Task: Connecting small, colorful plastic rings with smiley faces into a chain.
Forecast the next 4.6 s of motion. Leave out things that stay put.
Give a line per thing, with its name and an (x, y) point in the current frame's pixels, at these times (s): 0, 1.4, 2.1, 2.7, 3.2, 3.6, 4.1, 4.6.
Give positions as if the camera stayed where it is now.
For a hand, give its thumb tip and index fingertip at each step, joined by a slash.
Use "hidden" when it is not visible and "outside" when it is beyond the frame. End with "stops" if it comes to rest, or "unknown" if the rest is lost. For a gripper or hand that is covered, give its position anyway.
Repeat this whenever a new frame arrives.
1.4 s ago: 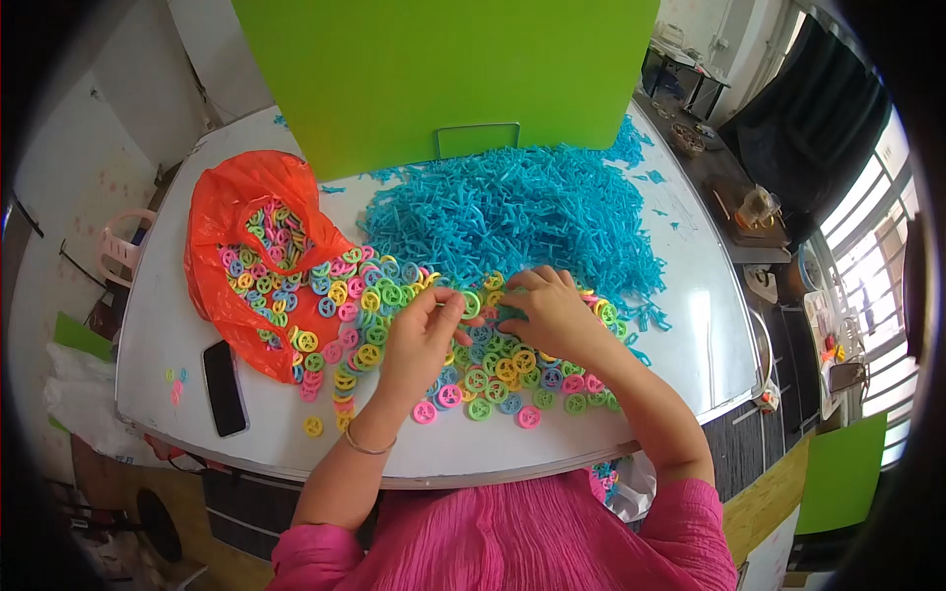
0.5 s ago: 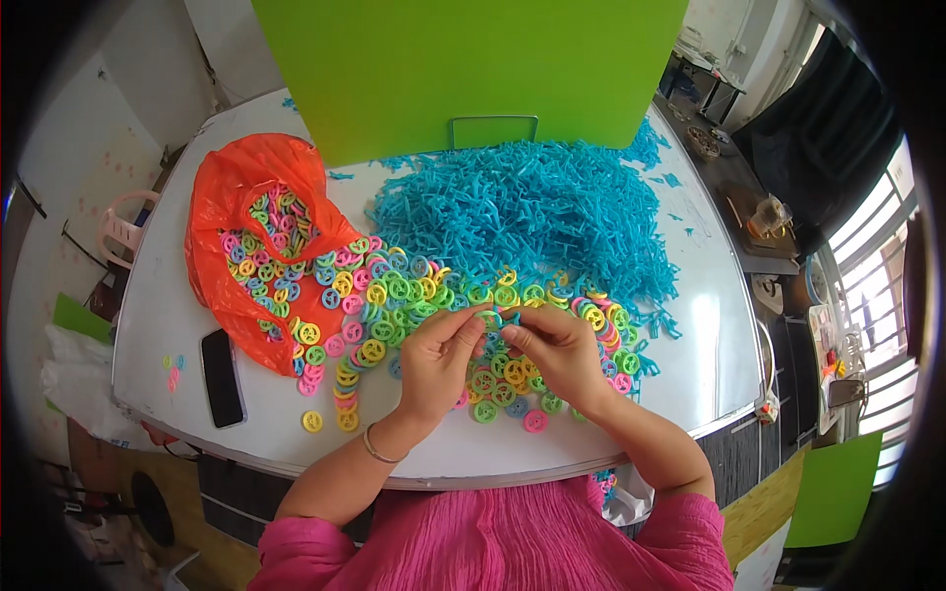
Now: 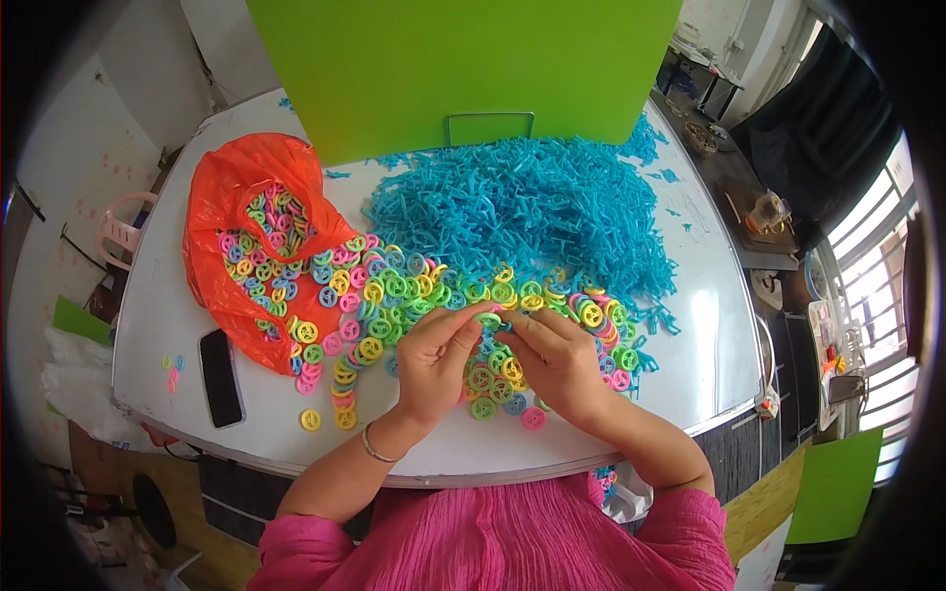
green plastic ring: hidden hidden (502, 342) (496, 343) (500, 344) (499, 341) (567, 403) hidden
teal plastic clip: hidden (541, 303) (512, 333) (505, 336) (507, 331) (510, 330) hidden hidden
left hand: (481, 325)/(490, 305) (468, 327)/(475, 306) (492, 331)/(493, 336) (483, 333)/(485, 339) (484, 336)/(485, 349) (476, 322)/(488, 337) (442, 306)/(435, 301) (465, 291)/(460, 284)
right hand: (505, 341)/(506, 316) (551, 299)/(537, 296) (516, 338)/(520, 330) (508, 346)/(519, 342) (509, 333)/(522, 335) (514, 324)/(524, 331) (575, 381)/(563, 387) (631, 502)/(604, 479)

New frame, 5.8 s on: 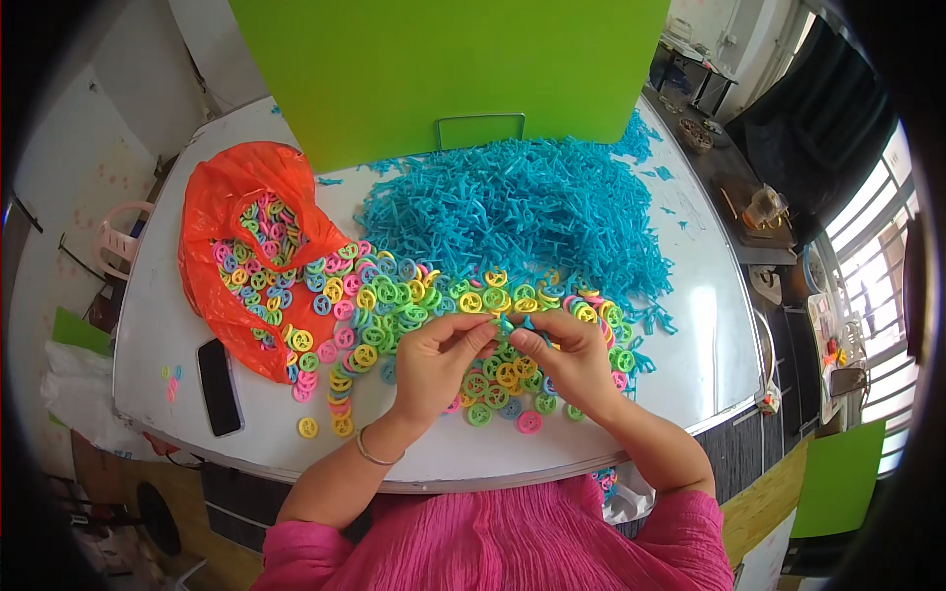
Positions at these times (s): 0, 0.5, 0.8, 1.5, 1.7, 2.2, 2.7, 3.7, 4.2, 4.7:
teal plastic clip: (517, 327) (512, 342) (519, 339) (518, 332) (519, 334) (526, 332) (528, 338) (541, 373) (545, 325) (517, 343)
left hand: (486, 329)/(490, 318) (483, 337)/(485, 325) (486, 334)/(490, 324) (489, 336)/(490, 332) (491, 334)/(490, 332) (500, 344)/(493, 357) (493, 347)/(494, 345) (460, 312)/(456, 311) (437, 292)/(437, 293) (485, 344)/(505, 332)
right hand: (516, 338)/(514, 322) (515, 349)/(510, 326) (512, 354)/(511, 325) (510, 351)/(513, 331) (512, 350)/(508, 337) (518, 345)/(516, 332) (523, 353)/(521, 327) (538, 383)/(526, 364) (553, 324)/(531, 307) (524, 348)/(509, 329)

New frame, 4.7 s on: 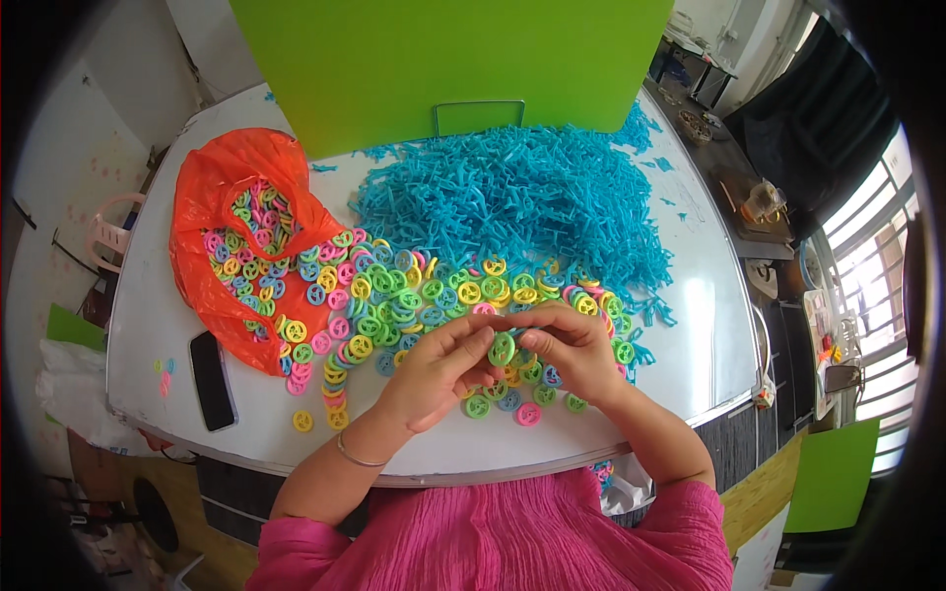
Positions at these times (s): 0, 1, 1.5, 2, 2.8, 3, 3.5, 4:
left hand: (485, 335)/(505, 322) (488, 332)/(477, 391) (490, 341)/(486, 393) (479, 336)/(453, 374) (502, 362)/(492, 336) (507, 356)/(496, 332) (455, 329)/(446, 310) (454, 319)/(448, 309)
right hand: (524, 339)/(509, 320) (517, 370)/(508, 351) (512, 352)/(505, 343) (512, 354)/(505, 338) (525, 343)/(507, 321) (536, 351)/(522, 323) (637, 481)/(615, 461) (521, 242)/(527, 234)

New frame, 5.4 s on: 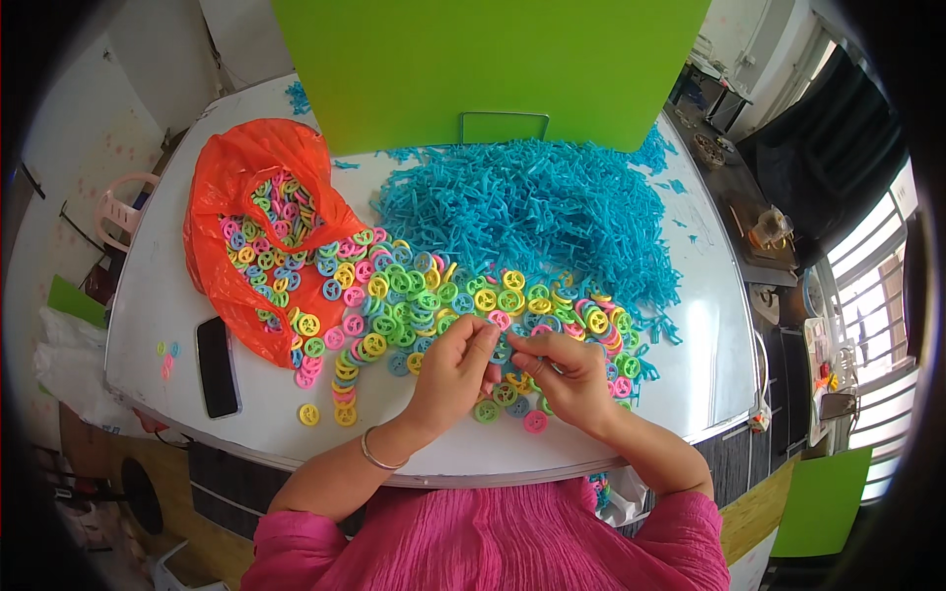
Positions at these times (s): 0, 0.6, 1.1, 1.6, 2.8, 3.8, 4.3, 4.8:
blue plastic ring: (500, 350) (499, 359) (500, 353) (504, 354) (508, 359) (522, 356) (513, 363) (514, 374)
teal plastic clip: (516, 335) (508, 366) (508, 365) (512, 375) (515, 372) (531, 377) (527, 361) (531, 352)
left hand: (494, 333)/(498, 346) (496, 330)/(490, 336) (495, 330)/(490, 341) (500, 333)/(492, 345) (497, 344)/(493, 345) (514, 362)/(520, 339) (507, 371)/(519, 346) (503, 375)/(517, 356)
right hand: (521, 359)/(515, 338) (516, 372)/(520, 356) (519, 372)/(519, 359) (526, 361)/(523, 350) (535, 366)/(531, 357) (546, 379)/(544, 361) (542, 384)/(536, 373) (544, 394)/(538, 386)

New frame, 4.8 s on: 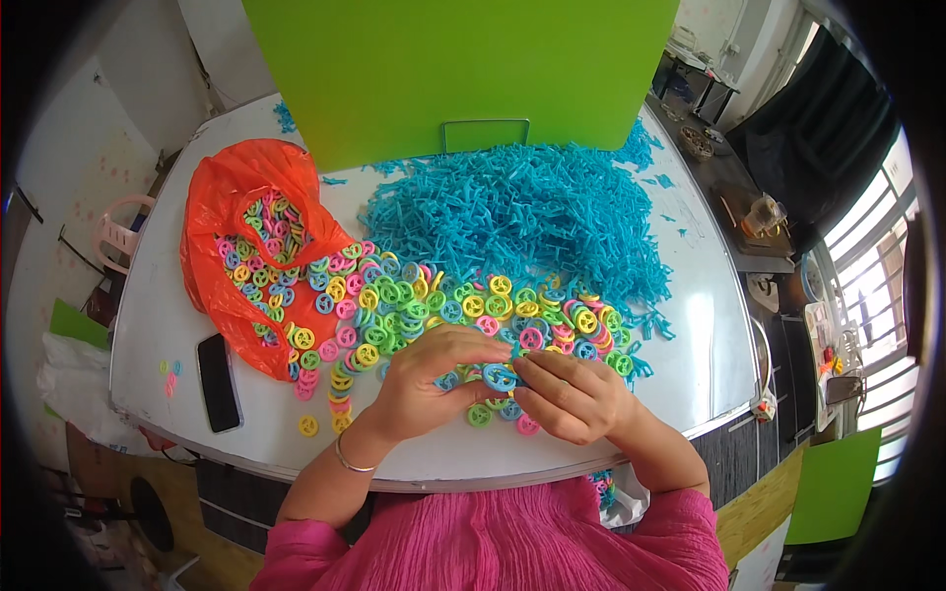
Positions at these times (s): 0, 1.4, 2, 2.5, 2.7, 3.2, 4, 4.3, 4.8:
blue plastic ring: (500, 377) (522, 369) hidden hidden hidden hidden hidden hidden hidden
teal plastic clip: (516, 355) (528, 338) (524, 331) (516, 349) (517, 351) (516, 353) (586, 445) hidden hidden
blue plastic ring: hidden hidden (491, 335) (497, 347) (498, 351) (502, 353) (573, 454) hidden hidden
left hand: (490, 378)/(501, 359) (443, 385)/(446, 362) (485, 342)/(485, 326) (481, 348)/(485, 339) (481, 349)/(486, 339) (483, 354)/(488, 343) (401, 333)/(397, 312) (415, 343)/(410, 318) (438, 326)/(447, 310)
right hand: (532, 395)/(523, 387) (532, 342)/(525, 336) (524, 341)/(515, 335) (512, 362)/(515, 344) (513, 368)/(515, 346) (519, 371)/(518, 342) (604, 454)/(582, 434) (635, 508)/(612, 485) (474, 289)/(482, 267)

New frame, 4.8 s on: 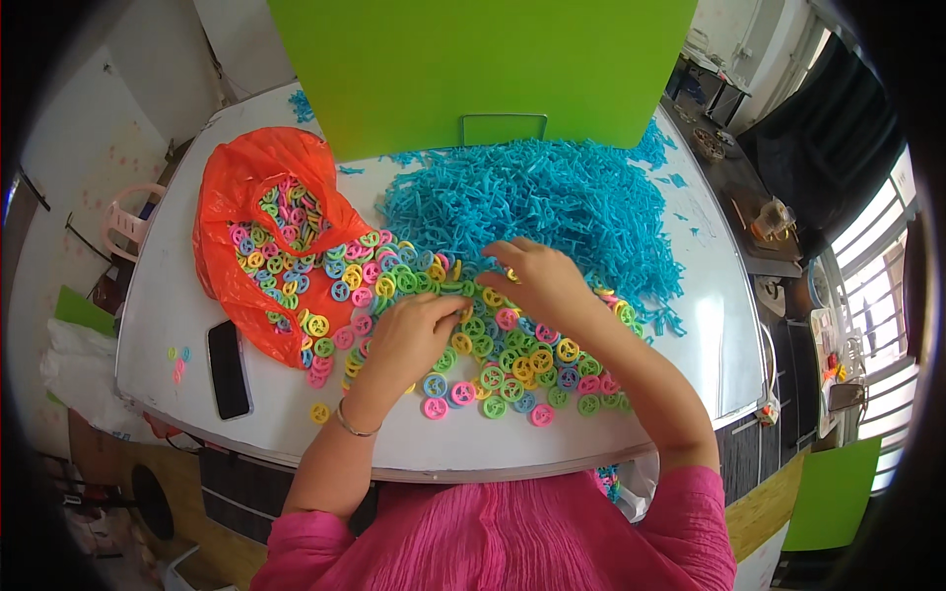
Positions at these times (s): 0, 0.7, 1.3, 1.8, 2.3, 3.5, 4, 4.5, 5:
blue plastic ring: hidden (488, 303) (502, 339) (500, 336) (504, 336) (495, 319) (486, 319) (489, 325) (489, 335)
teal plastic clip: hidden (522, 285) (511, 330) (514, 334) (519, 324) (542, 317) (537, 322) (519, 346) (515, 346)
left hand: (453, 316)/(463, 300) (476, 307)/(481, 296) (488, 323)/(496, 328) (489, 323)/(498, 326) (494, 326)/(506, 317) (483, 317)/(484, 311) (480, 317)/(477, 318) (479, 321)/(473, 324) (481, 322)/(475, 328)
right hand: (490, 280)/(498, 259) (531, 293)/(526, 288) (521, 335)/(513, 326) (521, 339)/(511, 323) (527, 327)/(526, 316) (521, 327)/(514, 309) (515, 341)/(512, 315) (521, 353)/(510, 321) (517, 353)/(504, 325)

